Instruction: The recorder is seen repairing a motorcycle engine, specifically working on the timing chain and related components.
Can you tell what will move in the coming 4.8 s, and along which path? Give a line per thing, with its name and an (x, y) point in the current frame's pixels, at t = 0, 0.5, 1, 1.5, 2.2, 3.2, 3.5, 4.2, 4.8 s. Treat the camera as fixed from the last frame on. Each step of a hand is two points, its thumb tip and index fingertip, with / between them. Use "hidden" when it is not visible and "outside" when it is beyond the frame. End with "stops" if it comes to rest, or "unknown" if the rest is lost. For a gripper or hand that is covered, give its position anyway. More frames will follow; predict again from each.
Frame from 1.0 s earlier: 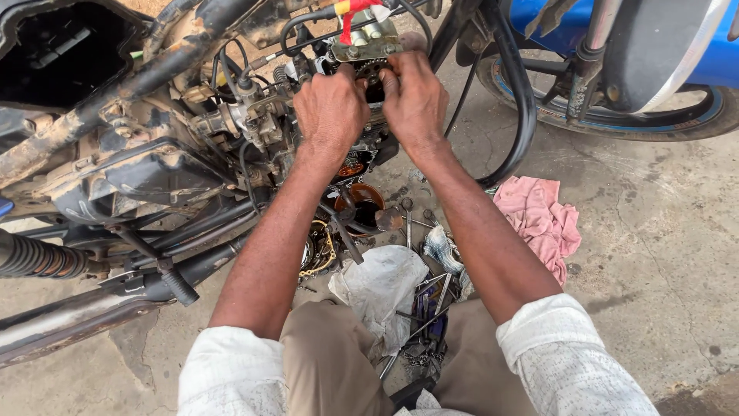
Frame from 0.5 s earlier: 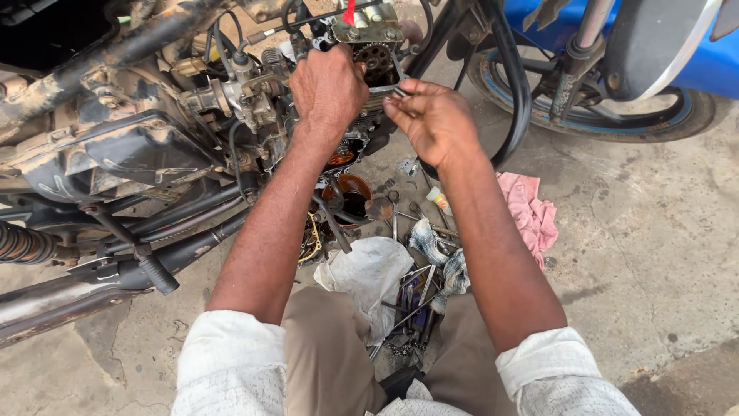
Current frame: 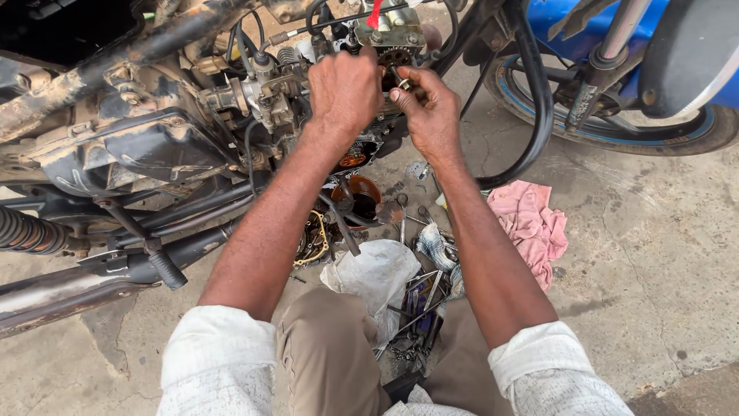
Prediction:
small silver flanged bolt: (403, 86) (397, 80) (408, 81) (416, 77) (414, 71) (419, 74) (415, 72) (413, 71) (420, 66)
left hand: (373, 77)/(360, 68) (381, 79)/(364, 61) (380, 76)/(361, 58) (381, 76)/(361, 60) (356, 68)/(357, 65) (350, 75)/(362, 60) (362, 78)/(356, 70) (363, 73)/(353, 66) (341, 75)/(361, 65)
right hand: (391, 94)/(399, 69) (387, 91)/(396, 69) (405, 86)/(407, 69) (396, 73)/(403, 66) (393, 69)/(402, 59) (397, 67)/(405, 58) (394, 68)/(400, 61) (393, 64)/(401, 54) (399, 61)/(402, 61)

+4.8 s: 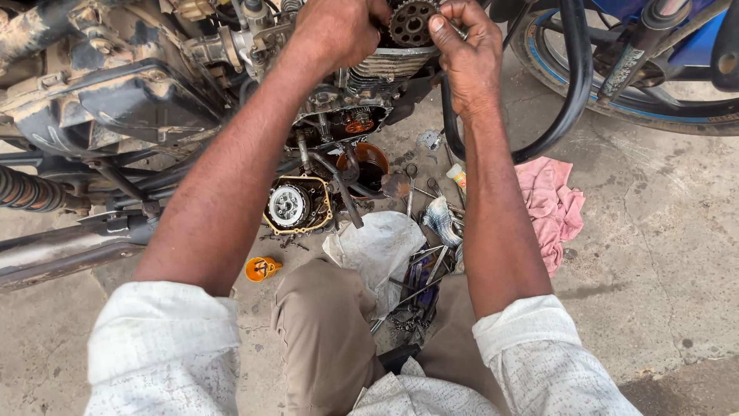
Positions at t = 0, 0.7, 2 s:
round metal cam sprocket with holes: (412, 23) (429, 12) (394, 19)
small silver flanged bolt: (456, 27) hidden (432, 23)
left hand: (362, 34)/(385, 22) (356, 17)/(348, 0) (343, 22)/(356, 12)
right hand: (432, 20)/(435, 19) (448, 12)/(453, 15) (412, 14)/(414, 4)

